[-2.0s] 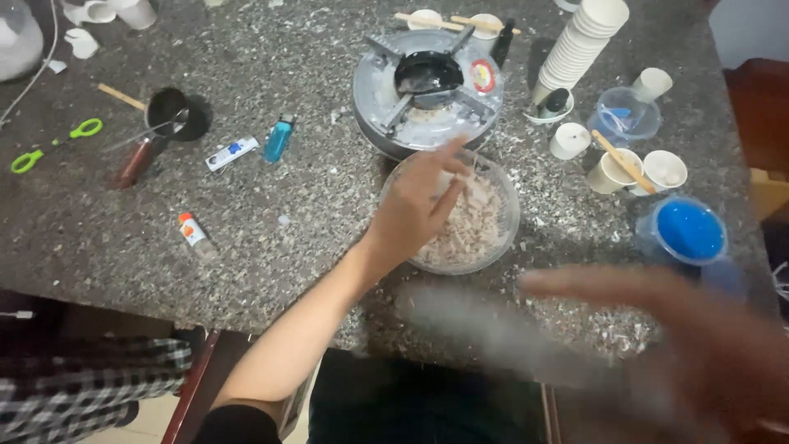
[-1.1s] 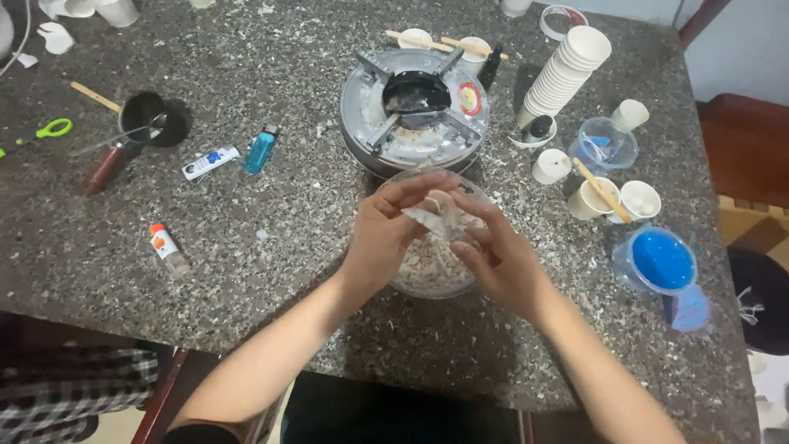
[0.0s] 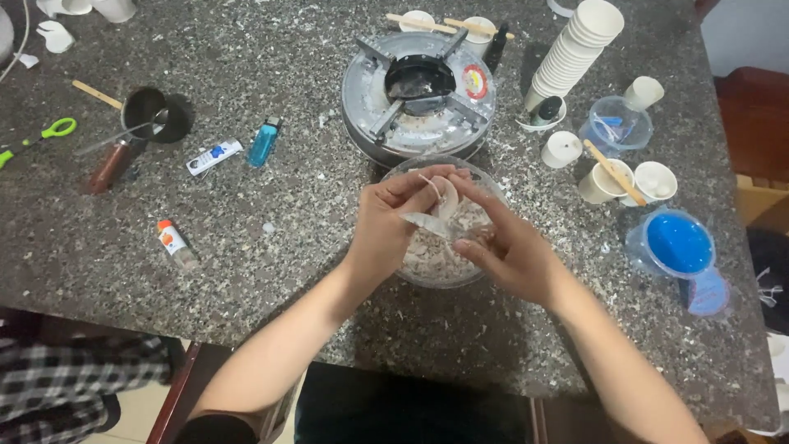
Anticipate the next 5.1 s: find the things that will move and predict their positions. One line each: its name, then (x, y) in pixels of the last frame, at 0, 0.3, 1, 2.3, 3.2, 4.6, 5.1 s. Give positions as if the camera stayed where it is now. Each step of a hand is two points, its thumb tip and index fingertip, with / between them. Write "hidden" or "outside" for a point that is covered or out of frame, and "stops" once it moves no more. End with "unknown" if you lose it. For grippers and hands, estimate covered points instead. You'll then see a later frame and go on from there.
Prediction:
knife with orange handle: (452, 234) (454, 228) (464, 198) (458, 206) (454, 202) (495, 198) (490, 189)
white wax candle piece with wick: (445, 196) (449, 202) (429, 178) (455, 191) (453, 192) (448, 183) (428, 172)
left hand: (451, 183)/(458, 173) (455, 193)/(461, 181) (424, 172)/(420, 161) (461, 204)/(458, 245) (449, 209)/(449, 240) (443, 193)/(447, 164) (433, 176)/(434, 144)
right hand: (455, 250)/(452, 184) (458, 240)/(458, 200) (453, 216)/(449, 175) (456, 216)/(466, 188) (454, 221)/(462, 191) (464, 204)/(466, 200) (497, 186)/(468, 182)

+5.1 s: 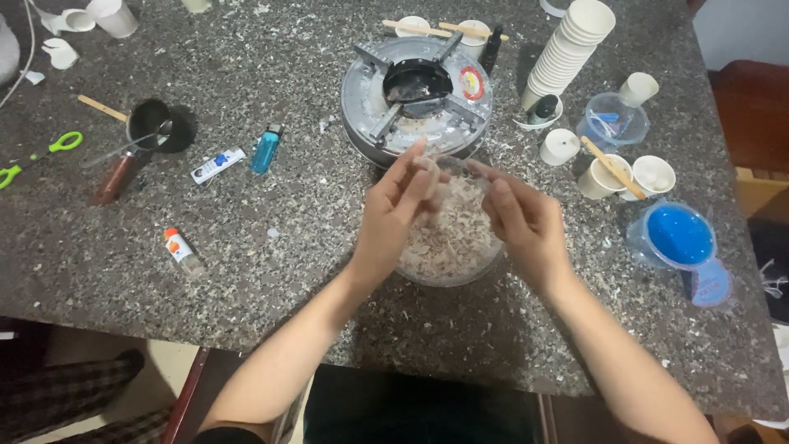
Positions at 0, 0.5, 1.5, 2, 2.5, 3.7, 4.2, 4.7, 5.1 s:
knife with orange handle: (487, 185) (445, 215) (442, 218) (442, 220) (442, 223) (450, 209) (435, 221) (448, 202) (428, 225)
white wax candle piece with wick: (425, 171) (434, 198) (436, 199) (437, 201) (439, 200) (428, 195) (437, 203) (430, 200) (431, 199)
left hand: (430, 175)/(431, 144) (424, 181)/(443, 156) (410, 197)/(413, 157) (407, 196)/(410, 152) (417, 200)/(423, 156) (414, 187)/(421, 155) (412, 189)/(420, 154) (417, 196)/(425, 161) (408, 192)/(408, 157)
right hand: (493, 182)/(465, 179) (450, 228)/(443, 183) (450, 230)/(440, 200) (449, 230)/(436, 196) (448, 231)/(438, 203) (449, 219)/(442, 198) (440, 234)/(433, 209) (452, 212)/(442, 234) (432, 239)/(431, 181)

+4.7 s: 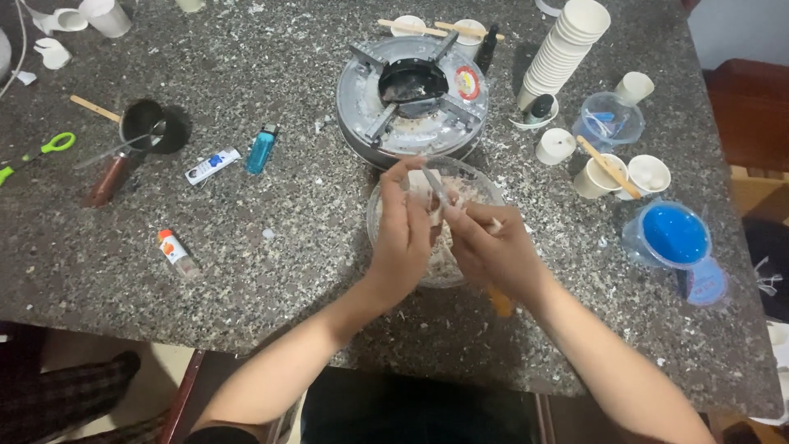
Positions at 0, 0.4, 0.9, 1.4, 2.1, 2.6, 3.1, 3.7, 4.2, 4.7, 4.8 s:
knife with orange handle: (445, 203) (424, 226) (420, 205) (446, 195) (438, 217) (472, 188) (466, 193) (451, 201) (448, 201) (443, 198) (442, 194)
white wax candle piece with wick: (427, 201) (428, 201) (412, 195) (399, 193) (419, 191) (429, 170) (436, 180) (454, 178) (450, 183) stops
left hand: (414, 198)/(422, 163) (404, 194)/(405, 158) (388, 196)/(392, 162) (388, 176)/(393, 147) (413, 186)/(416, 143) (435, 180)/(436, 156) (434, 182)/(434, 171) (441, 193)/(447, 171) stops
right hand: (449, 213)/(439, 236) (429, 241)/(428, 183) (419, 208)/(403, 208) (447, 196)/(429, 199) (443, 223)/(428, 177) (484, 180)/(455, 166) (466, 198)/(451, 168) (448, 213)/(455, 156) (455, 211)/(456, 156) (448, 208)/(454, 160) (449, 205)/(453, 161)

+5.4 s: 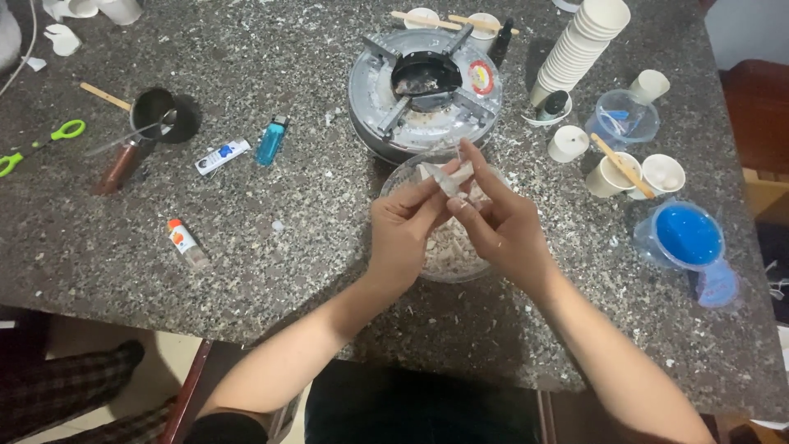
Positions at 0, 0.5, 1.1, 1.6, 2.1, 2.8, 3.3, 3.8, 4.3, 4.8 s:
knife with orange handle: (454, 192) (450, 192) (466, 178) (457, 196) (464, 188) (469, 206) (467, 203) (470, 198) stops
white wax candle piece with wick: (461, 175) (458, 173) (471, 177) (449, 163) (459, 170) (458, 165) (464, 171) stops
left hand: (450, 187)/(455, 162) (448, 185)/(454, 161) (459, 196)/(460, 171) (440, 179)/(441, 155) (453, 193)/(447, 175) (458, 184)/(447, 144) (458, 188)/(459, 166) (459, 193)/(459, 176) (468, 187)/(462, 169) (465, 193)/(460, 176)
right hand: (458, 206)/(465, 148) (456, 206)/(457, 149) (470, 190)/(461, 154) (461, 206)/(471, 149) (467, 200)/(465, 169) (467, 220)/(470, 147) (466, 216)/(472, 160) (465, 207)/(473, 167) stops

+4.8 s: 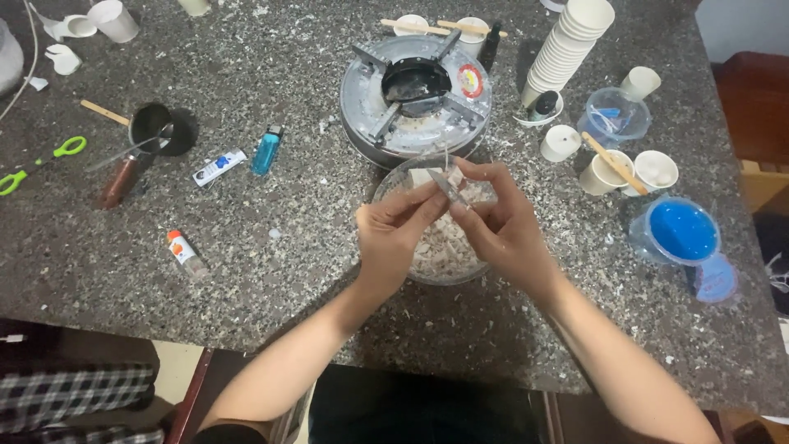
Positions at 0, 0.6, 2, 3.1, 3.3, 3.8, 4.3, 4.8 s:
knife with orange handle: (456, 199) (451, 201) (462, 203) (479, 178) (475, 183) (469, 180) (479, 190) (485, 179)
white wax candle piece with wick: (451, 178) (450, 176) (454, 171) (462, 194) (460, 198) (456, 199) (458, 193) (466, 202)
left hand: (450, 196)/(445, 180) (449, 190)/(448, 172) (443, 187)/(438, 168) (462, 203)/(456, 185) (463, 205)/(457, 186) (464, 206)/(456, 188) (459, 202)/(435, 196) (467, 214)/(437, 205)
right hand: (457, 211)/(455, 170) (454, 214)/(454, 168) (456, 210)/(454, 153) (483, 181)/(471, 216) (478, 188)/(465, 225) (463, 187)/(465, 231) (454, 197)/(473, 240) (490, 181)/(472, 237)

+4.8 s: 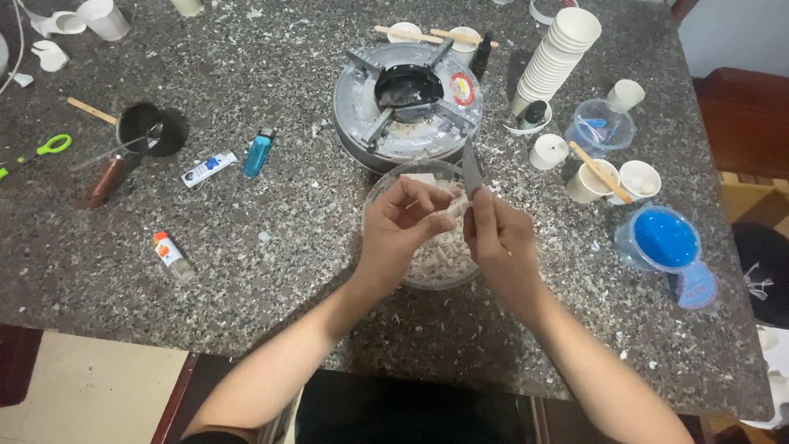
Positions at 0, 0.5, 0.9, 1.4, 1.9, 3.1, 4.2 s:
knife with orange handle: (475, 185) (473, 195) (467, 195) (469, 194) (474, 187) (470, 194) (450, 203)
white wax candle piece with wick: (456, 207) (451, 211) (450, 213) (452, 211) (453, 203) (449, 203) (439, 209)
left hand: (457, 219)/(428, 210) (460, 224)/(425, 224) (460, 224)/(425, 224) (463, 222)/(428, 222) (451, 216)/(444, 179) (445, 208)/(446, 174) (441, 214)/(442, 179)
right hand: (480, 187)/(461, 242) (456, 205)/(459, 242) (458, 202)/(459, 246) (467, 191)/(467, 253) (480, 189)/(459, 243) (465, 203)/(447, 240) (449, 219)/(443, 244)

